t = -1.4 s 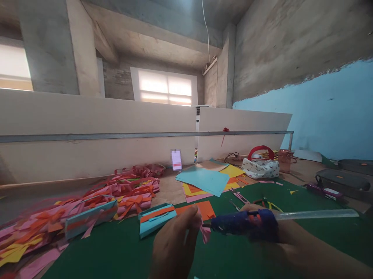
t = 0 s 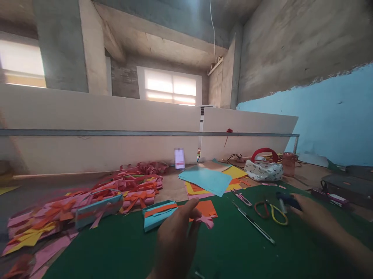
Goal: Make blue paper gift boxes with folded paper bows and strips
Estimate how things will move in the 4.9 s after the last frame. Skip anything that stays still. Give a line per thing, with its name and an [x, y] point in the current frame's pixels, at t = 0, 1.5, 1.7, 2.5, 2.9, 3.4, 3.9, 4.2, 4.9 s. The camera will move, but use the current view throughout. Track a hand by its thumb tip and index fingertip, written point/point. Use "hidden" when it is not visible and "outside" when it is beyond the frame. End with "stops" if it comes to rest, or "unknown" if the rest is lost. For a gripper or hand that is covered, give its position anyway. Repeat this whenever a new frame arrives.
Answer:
pink paper bow: [205, 222] [182, 203] [181, 203] [177, 201] [180, 200] [180, 203] [181, 204] stops
blue paper gift box with orange strip: [160, 215] [165, 214] [169, 214] [169, 197] [173, 198] [174, 200] [175, 200] [176, 202] [176, 203]
left hand: [192, 216]/[198, 202] [152, 211]/[147, 209] [157, 211]/[153, 210] [169, 199]/[164, 192] [174, 203]/[171, 192] [177, 206]/[174, 194] [177, 205]/[174, 195] [179, 204]/[175, 196] [180, 204]/[174, 198]
right hand: [291, 204]/[292, 204] [184, 200]/[181, 200] unknown

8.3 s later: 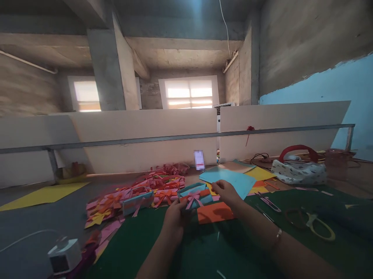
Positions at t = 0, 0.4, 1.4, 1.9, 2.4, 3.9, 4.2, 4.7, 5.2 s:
pink paper bow: [194, 199] [180, 196] hidden hidden hidden hidden [134, 218] stops
blue paper gift box with orange strip: [195, 198] [181, 196] [138, 213] [140, 211] [146, 208] [136, 222] stops
left hand: [186, 198]/[187, 196] [173, 194]/[174, 194] [127, 202]/[123, 201] [125, 201]/[118, 200] [137, 204]/[130, 200] unknown
right hand: [210, 184]/[210, 186] [208, 188]/[218, 194] [205, 188]/[215, 201] [204, 190]/[214, 202] [204, 191]/[215, 203] [225, 170]/[222, 170] [211, 180]/[210, 188] [204, 193]/[200, 196] [201, 205]/[195, 195]

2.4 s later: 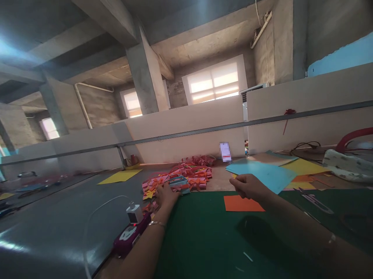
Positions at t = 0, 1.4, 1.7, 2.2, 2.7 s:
blue paper gift box with orange strip: [180, 191] [173, 199] stops
right hand: [228, 180]/[240, 192] [252, 161]/[249, 161] [235, 170]/[234, 178] [227, 182]/[224, 184] [224, 192]/[219, 183]

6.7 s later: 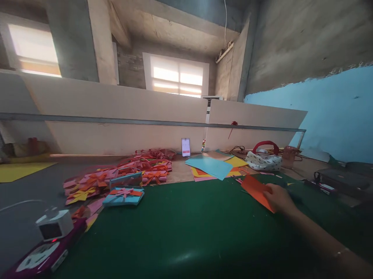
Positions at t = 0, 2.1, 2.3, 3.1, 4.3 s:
orange paper sheet: [258, 191] [204, 231] [205, 227] [195, 199] [194, 204]
right hand: [255, 187]/[253, 192] [220, 215]/[218, 217] [220, 215]/[218, 215] [205, 195]/[205, 198] [207, 195]/[204, 200]

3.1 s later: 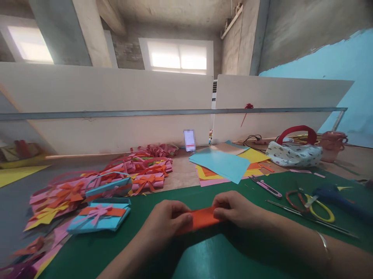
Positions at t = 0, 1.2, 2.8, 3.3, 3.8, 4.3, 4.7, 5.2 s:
orange paper sheet: [202, 219] [200, 226] [208, 221] [200, 223] [203, 223] [206, 230] [201, 208] [198, 189]
left hand: [191, 218]/[193, 224] [187, 220]/[186, 233] [202, 230]/[198, 243] [203, 271]/[199, 235] [190, 228]/[190, 217] [185, 244]/[186, 237] [180, 211]/[182, 202] [174, 198]/[178, 203]
right hand: [215, 215]/[216, 219] [219, 212]/[215, 220] [231, 223]/[229, 229] [222, 229]/[219, 234] [226, 231]/[220, 233] [221, 225]/[218, 216] [220, 202]/[218, 209] [222, 185]/[218, 187]

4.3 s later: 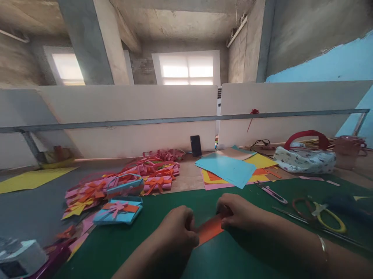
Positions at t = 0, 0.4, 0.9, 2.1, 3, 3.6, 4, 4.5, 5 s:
orange paper sheet: [209, 229] [205, 209] [202, 190] [207, 210] [202, 221] stops
left hand: [189, 240]/[190, 233] [186, 209]/[188, 202] [180, 197]/[183, 202] [199, 218]/[203, 207] [192, 240]/[204, 248] [184, 231]/[183, 240] [183, 228]/[183, 237] [181, 228]/[180, 237] [182, 229]/[178, 235]
right hand: [224, 226]/[221, 217] [224, 204]/[222, 211] [225, 188]/[221, 189] [221, 201]/[220, 205] [216, 229]/[222, 229] [216, 224]/[223, 229] [215, 222]/[222, 227] [216, 224]/[222, 226] [221, 233]/[219, 238]

